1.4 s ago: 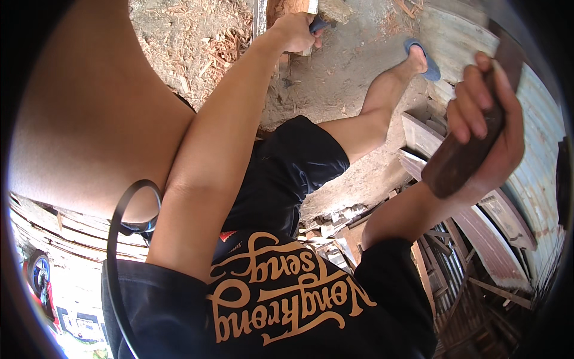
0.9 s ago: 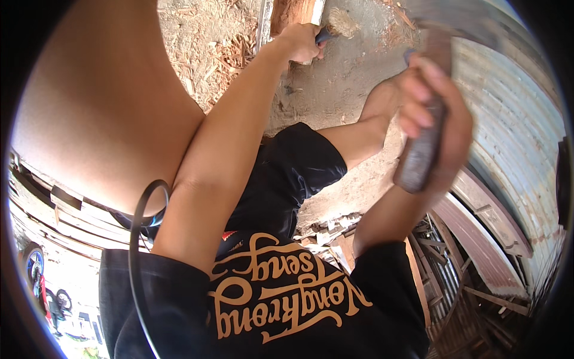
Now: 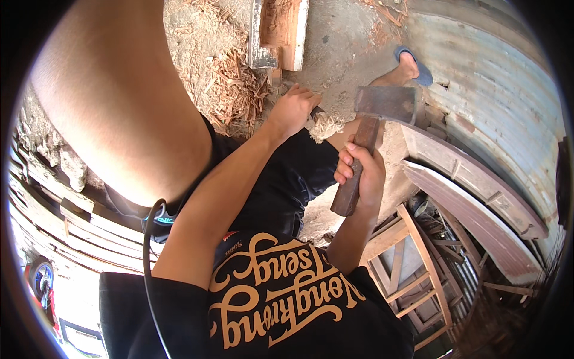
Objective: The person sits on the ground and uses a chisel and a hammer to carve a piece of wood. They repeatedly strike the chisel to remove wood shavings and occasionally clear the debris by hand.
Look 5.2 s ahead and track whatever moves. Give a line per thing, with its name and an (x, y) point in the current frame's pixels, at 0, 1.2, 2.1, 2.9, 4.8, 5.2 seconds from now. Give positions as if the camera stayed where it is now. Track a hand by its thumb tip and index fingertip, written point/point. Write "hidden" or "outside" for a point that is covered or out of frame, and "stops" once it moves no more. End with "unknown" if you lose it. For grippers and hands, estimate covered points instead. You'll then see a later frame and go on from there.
chisel with frayed wooden handle: (315, 114) (291, 99) (283, 93) (283, 86) (300, 92) (301, 93)
hatchet with wooden handle: (368, 135) (373, 191) (313, 143) (314, 122) (319, 141) (341, 174)
left hand: (310, 107)/(317, 101) (290, 94)/(293, 92) (292, 101)/(296, 84) (299, 91)/(297, 81) (311, 107)/(306, 89) (313, 104)/(310, 84)
right hand: (352, 143)/(351, 141) (335, 198)/(338, 191) (298, 146)/(301, 148) (295, 133)/(307, 122) (304, 132)/(301, 141) (319, 141)/(316, 141)

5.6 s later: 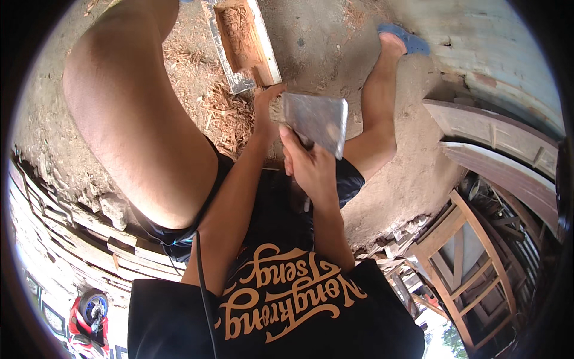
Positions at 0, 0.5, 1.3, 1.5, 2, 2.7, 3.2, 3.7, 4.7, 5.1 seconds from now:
chisel with frayed wooden handle: (276, 106) (283, 108) (294, 109) (291, 109) (284, 107) (281, 113) (279, 122) (269, 122) (272, 125) (273, 130)
hatchet with wooden handle: (311, 137) (319, 130) (332, 152) (331, 134) (308, 139) (306, 164) (302, 166) (313, 167) (303, 188) (305, 209)
left hand: (294, 104)/(286, 91) (300, 109)/(290, 98) (307, 113)/(299, 101) (307, 115)/(295, 98) (301, 111)/(290, 92) (293, 121)/(284, 108) (299, 127)/(290, 115) (285, 118)/(279, 114) (285, 117)/(276, 116) (286, 124)/(280, 118)
right hand: (284, 136)/(285, 133) (295, 126)/(296, 141) (303, 144)/(304, 154) (307, 138)/(309, 145) (286, 137)/(289, 150) (282, 165)/(287, 173) (280, 170)/(282, 177) (290, 166)/(290, 179) (296, 187)/(296, 168) (302, 194)/(300, 177)

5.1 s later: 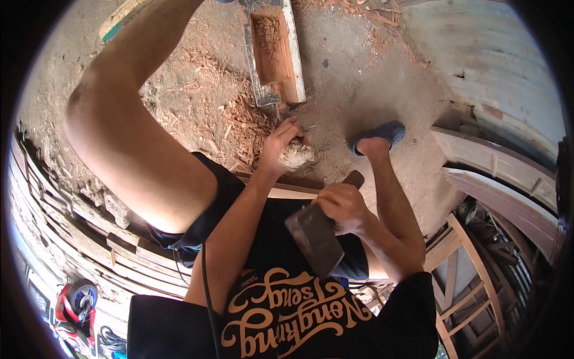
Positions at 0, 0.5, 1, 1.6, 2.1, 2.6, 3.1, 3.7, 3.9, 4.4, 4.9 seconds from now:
chisel with frayed wooden handle: (294, 150) (298, 148) (298, 148) (301, 139) (283, 68) (291, 71) (294, 73) (305, 74) (303, 75) (304, 73) (298, 70)
hatchet with wooden handle: (320, 230) (319, 187) (318, 240) (312, 194) (383, 193) (395, 158) (391, 124) (426, 30) (412, 2) (349, 51) (352, 81)
left hand: (307, 146)/(302, 139) (309, 142)/(303, 140) (310, 139)/(304, 135) (313, 133)/(308, 130) (284, 58)/(287, 55) (299, 85)/(307, 78) (306, 85)/(302, 76) (310, 84)/(306, 76) (311, 85)/(308, 71) (312, 83)/(313, 71) (307, 84)/(311, 75)
right hand: (318, 215)/(319, 199) (317, 198)/(321, 184) (310, 220)/(314, 205) (316, 201)/(322, 193) (377, 198)/(381, 170) (397, 168)/(401, 160) (370, 140)/(383, 151) outside outside/(370, 3) (328, 25)/(326, 32) (324, 47)/(331, 60)

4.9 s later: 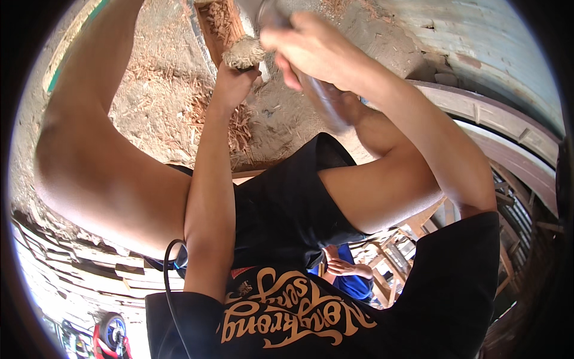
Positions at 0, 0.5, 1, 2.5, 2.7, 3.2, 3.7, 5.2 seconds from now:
chisel with frayed wooden handle: (244, 57) (294, 117) (285, 114) (276, 122) (278, 121) (281, 116) (282, 115) (277, 116)
hatchet with wooden handle: (300, 67) (389, 90) (353, 144) (305, 158) (343, 173) (310, 158) (334, 185) (317, 153)
left hand: (257, 70)/(259, 59) (299, 129)/(301, 109) (291, 128)/(288, 105) (291, 126)/(282, 116) (292, 125)/(282, 115) (294, 122)/(284, 111) (294, 119)/(284, 107) (287, 119)/(282, 107)
right hand: (260, 36)/(272, 48) (372, 98)/(376, 111) (352, 166)/(355, 143) (299, 162)/(299, 167) (305, 163)/(302, 171) (298, 159)/(299, 157) (297, 161)/(300, 155) (294, 155)/(296, 157)

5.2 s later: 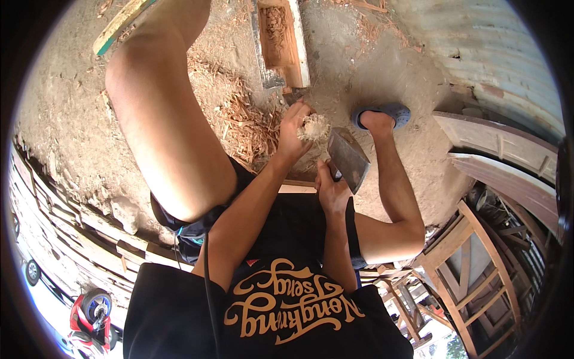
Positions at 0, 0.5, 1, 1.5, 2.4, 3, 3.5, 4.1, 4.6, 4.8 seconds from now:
chisel with frayed wooden handle: (309, 122) (306, 124) (309, 126) (310, 125) (293, 84) (281, 57) (291, 51) (305, 58) (317, 64) (313, 62)
hatchet with wooden handle: (343, 165) (335, 164) (325, 174) (315, 171) (340, 162) (299, 165) (294, 153) (419, 35) (362, 35) (353, 48)
left hand: (319, 127)/(315, 114) (318, 123)/(312, 115) (323, 130)/(312, 119) (325, 125)/(314, 119) (305, 88)/(308, 77) (292, 71)/(293, 58) (297, 67)/(303, 60) (307, 75)/(304, 71) (315, 77)/(311, 76) (315, 76)/(309, 75)
right hand: (320, 163)/(322, 166) (315, 165)/(319, 163) (312, 181)/(317, 175) (309, 172)/(312, 175) (322, 165)/(324, 171) (313, 146)/(311, 153) (298, 144)/(298, 150) (407, 3)/(380, 26) (325, 13)/(335, 38) (315, 11)/(326, 42)

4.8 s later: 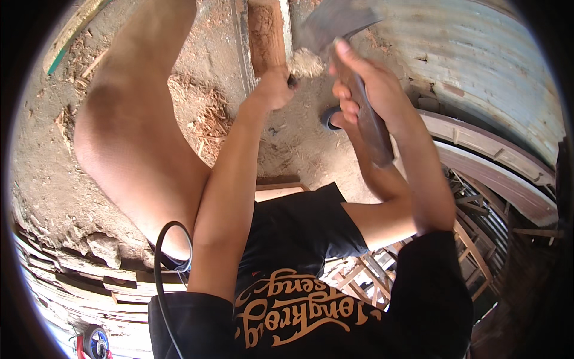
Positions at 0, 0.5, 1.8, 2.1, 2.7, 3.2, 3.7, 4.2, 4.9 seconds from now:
chisel with frayed wooden handle: (296, 74) (295, 80) (445, 18) outside (404, 17) (430, 21) (431, 10) (433, 18) (440, 20)
hatchet with wooden handle: (348, 72) (337, 90) (290, 123) (290, 123) hidden hidden hidden hidden hidden
left hand: (298, 90)/(291, 87) (300, 89)/(292, 87) (442, 33)/(448, 30) (362, 7)/(353, 0) (374, 39)/(368, 25) (406, 46)/(408, 17) (398, 36)/(403, 12) (399, 35)/(408, 10) (405, 38)/(414, 11)
right hand: (336, 46)/(335, 76) (335, 66)/(333, 91) (280, 108)/(287, 99) (267, 114)/(273, 97) (274, 110)/(281, 96) (286, 101)/(298, 84) unknown

